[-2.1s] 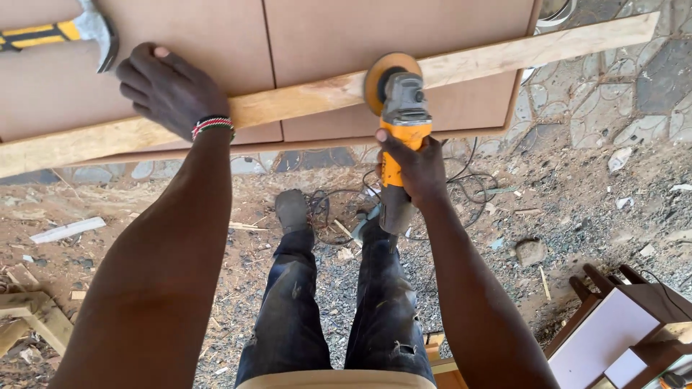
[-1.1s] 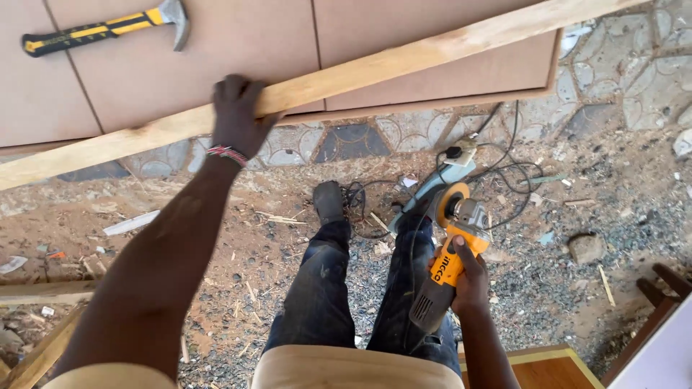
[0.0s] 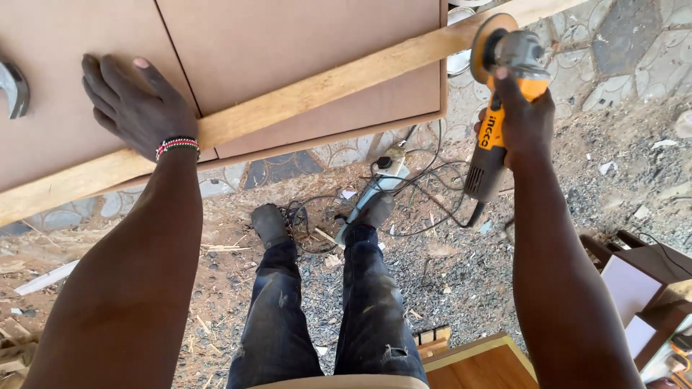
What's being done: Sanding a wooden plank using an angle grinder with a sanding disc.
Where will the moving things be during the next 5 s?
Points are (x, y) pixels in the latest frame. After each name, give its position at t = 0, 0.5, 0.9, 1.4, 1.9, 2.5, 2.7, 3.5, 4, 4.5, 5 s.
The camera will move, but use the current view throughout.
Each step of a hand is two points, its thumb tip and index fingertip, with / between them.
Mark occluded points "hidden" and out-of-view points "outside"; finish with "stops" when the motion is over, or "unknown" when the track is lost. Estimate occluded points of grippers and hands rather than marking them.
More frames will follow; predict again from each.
orange and grey angle grinder: (508, 106) (424, 99) (485, 69) (333, 124) (489, 86) (401, 108) (355, 124) (500, 86) (370, 142) (509, 85) (346, 133)
long pale wooden plank: (330, 85) (331, 83) (337, 82) (338, 82) (336, 86) (338, 83) (338, 84) (340, 85) (341, 82) (343, 82) (346, 84)
right hand: (499, 73)/(501, 89) (402, 102)/(431, 89) (458, 55)/(481, 50) (309, 133)/(344, 114) (464, 70)/(492, 70) (372, 110)/(403, 99) (329, 129)/(362, 115) (483, 67)/(505, 70) (343, 147)/(375, 127) (489, 64)/(509, 71) (316, 136)/(352, 122)

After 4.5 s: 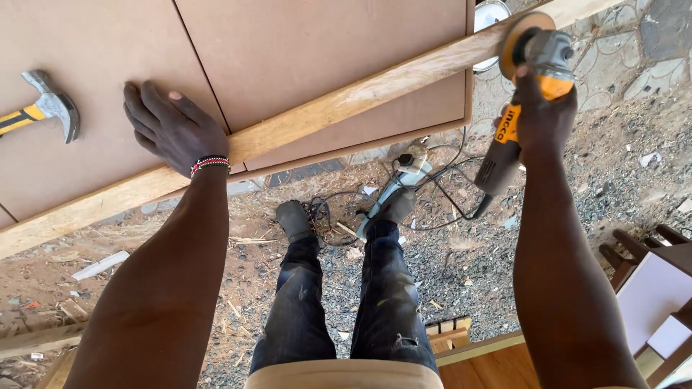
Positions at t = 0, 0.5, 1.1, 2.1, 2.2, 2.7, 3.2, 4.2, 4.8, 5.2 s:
orange and grey angle grinder: (535, 95) (366, 151) (459, 111) (463, 111) (502, 101) (426, 125) (415, 141) (417, 149) (377, 153) (338, 166)
right hand: (515, 75)/(536, 80) (338, 156)/(372, 139) (425, 104)/(458, 97) (427, 111)/(468, 98) (472, 88)/(502, 81) (398, 128)/(431, 113) (387, 144)/(420, 124) (387, 150)/(422, 133) (348, 158)/(387, 124) (316, 170)/(353, 133)

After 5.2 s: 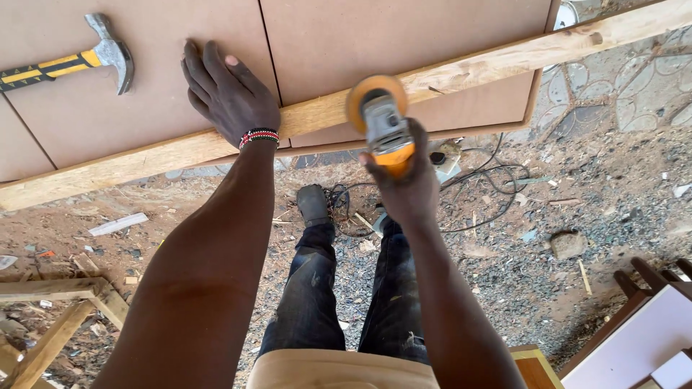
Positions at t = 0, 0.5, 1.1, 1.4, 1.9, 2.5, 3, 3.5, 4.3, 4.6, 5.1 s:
orange and grey angle grinder: (391, 155) (435, 147) (410, 148) (441, 137) (429, 142) (427, 135) (450, 142) (475, 137) (420, 159) (452, 147) (418, 151)
right hand: (369, 155)/(411, 122) (405, 147)/(452, 122) (383, 147)/(428, 117) (407, 133)/(455, 113) (399, 142)/(443, 115) (397, 129)/(439, 108) (418, 137)/(462, 115) (445, 129)/(486, 113) (392, 159)/(431, 132) (420, 147)/(461, 124) (393, 150)/(434, 123)

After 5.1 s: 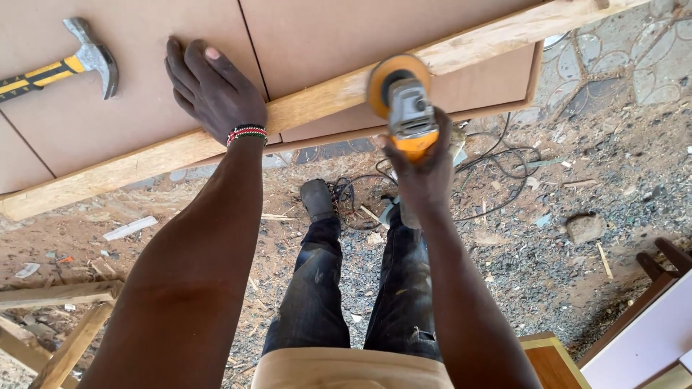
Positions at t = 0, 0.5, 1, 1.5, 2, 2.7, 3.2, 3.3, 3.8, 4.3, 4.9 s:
orange and grey angle grinder: (412, 140) (391, 156) (445, 151) (524, 131) (447, 126) (488, 120) (409, 139) (398, 143) (441, 137) (453, 137) (492, 125)
right hand: (386, 141)/(427, 111) (363, 157)/(404, 126) (417, 151)/(456, 126) (505, 110)/(538, 102) (414, 121)/(451, 109) (456, 111)/(494, 105) (380, 135)/(415, 121) (368, 144)/(403, 127) (406, 134)/(442, 120) (417, 133)/(453, 120) (466, 108)/(501, 104)

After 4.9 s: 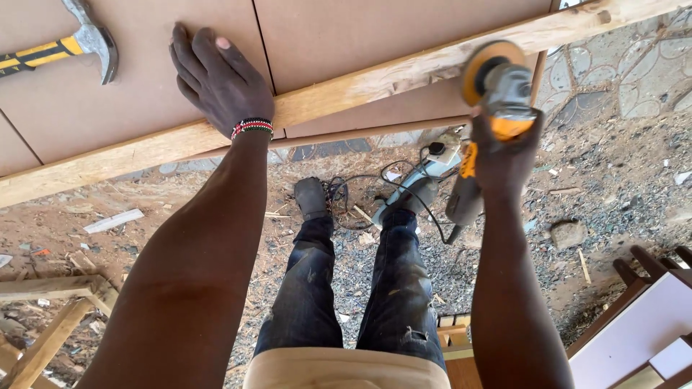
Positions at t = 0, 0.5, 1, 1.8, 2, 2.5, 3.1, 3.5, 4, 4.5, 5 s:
orange and grey angle grinder: (497, 130) (432, 124) (398, 135) (380, 138) (433, 134) (392, 153) (395, 202) (338, 204) (235, 190) (278, 169) (310, 183)
long pale wooden plank: (421, 69) (424, 69) (422, 67) (419, 67) (421, 67) (420, 69) (411, 72) (381, 86) (378, 88) (380, 84) (384, 79)
left hand: (218, 44)/(211, 30) (215, 42)/(211, 30) (216, 44)/(211, 30) (215, 44)/(209, 29) (218, 42)/(209, 28) (217, 43)/(209, 28) (230, 53)/(210, 40) (41, 127)/(43, 125) (74, 115)/(21, 104) (80, 125)/(29, 102) (81, 128)/(26, 102)
right hand: (473, 112)/(507, 109) (401, 121)/(438, 108) (372, 137)/(406, 117) (354, 142)/(387, 126) (402, 131)/(437, 116) (364, 151)/(397, 134) (366, 200)/(402, 180) (313, 207)/(351, 183) (211, 198)/(246, 165) (255, 173)/(288, 148) (280, 177)/(327, 158)

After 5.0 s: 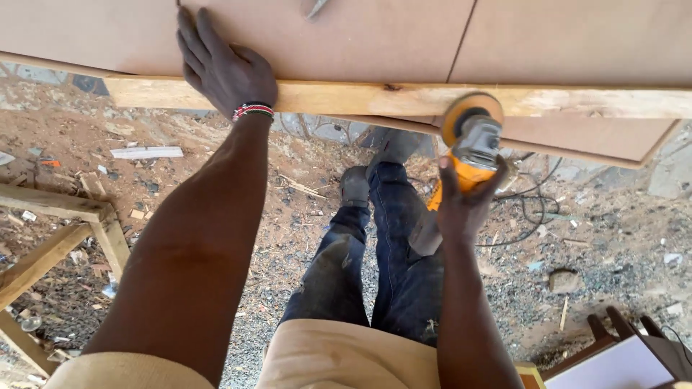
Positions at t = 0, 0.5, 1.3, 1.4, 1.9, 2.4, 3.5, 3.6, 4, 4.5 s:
orange and grey angle grinder: (463, 175) (460, 153) (481, 179) (481, 181) (454, 163) (399, 158) (508, 156) (527, 159) (443, 162) (506, 167)
right hand: (440, 161)/(484, 157) (433, 144)/(477, 129) (460, 164)/(502, 160) (460, 163)/(501, 159) (429, 156)/(472, 139) (378, 156)/(422, 130) (489, 141)/(524, 133) (512, 143)/(546, 138) (423, 154)/(462, 136) (487, 157)/(524, 148)

